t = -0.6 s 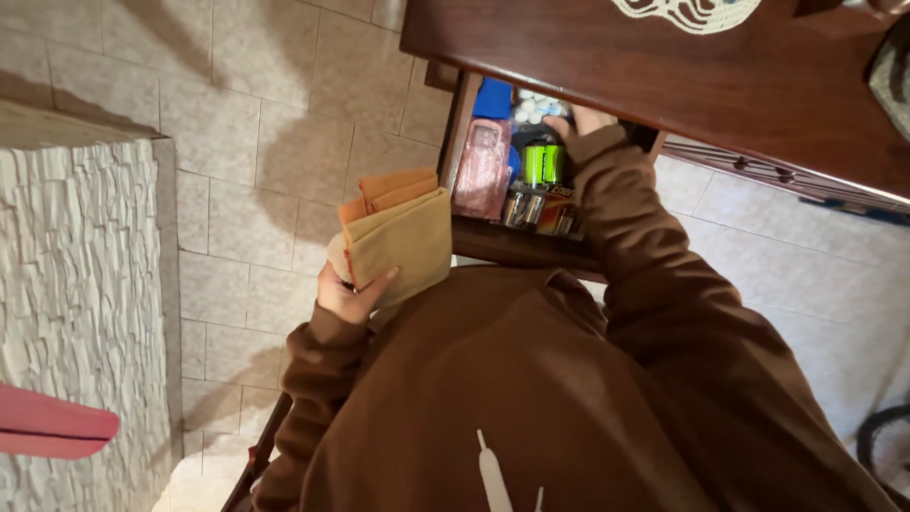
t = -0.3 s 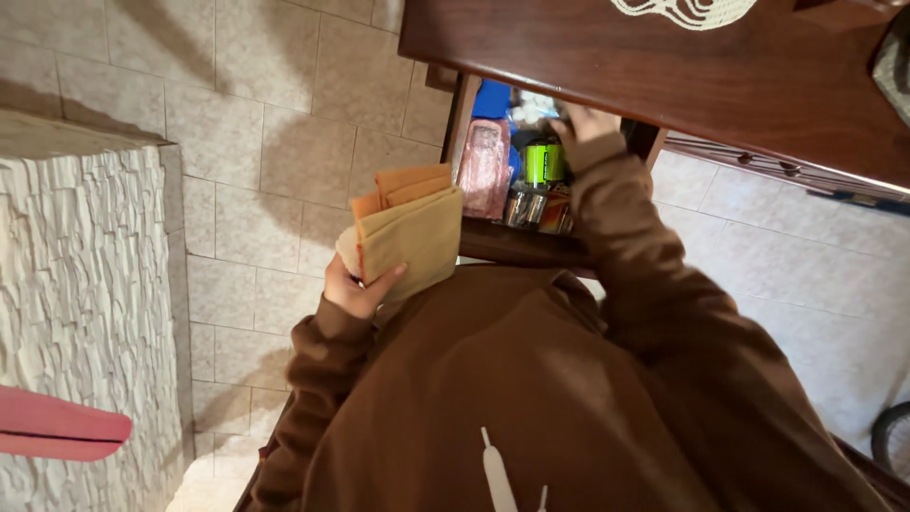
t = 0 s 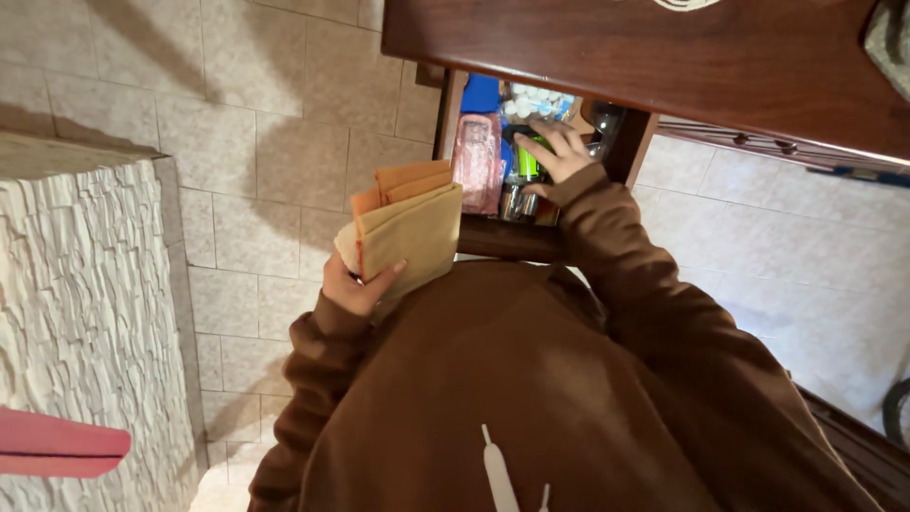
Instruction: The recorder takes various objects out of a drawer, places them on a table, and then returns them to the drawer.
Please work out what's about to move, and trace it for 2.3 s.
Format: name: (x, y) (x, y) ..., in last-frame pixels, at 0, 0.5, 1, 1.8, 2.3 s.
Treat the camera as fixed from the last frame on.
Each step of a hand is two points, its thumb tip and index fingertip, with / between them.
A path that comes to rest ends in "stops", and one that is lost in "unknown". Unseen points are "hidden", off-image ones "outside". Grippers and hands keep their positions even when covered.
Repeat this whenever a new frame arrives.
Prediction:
stack of yellow and orange envelopes: (405, 230) (410, 225) (508, 182) (501, 137) (505, 139)
left hand: (398, 267)/(386, 233) (400, 260)/(382, 222) (494, 190)/(483, 138) (523, 208)/(544, 135) (527, 212)/(552, 143)
right hand: (524, 197)/(518, 137) (521, 191)/(530, 133) (528, 190)/(533, 149) (529, 177)/(543, 131) (564, 212)/(588, 170)

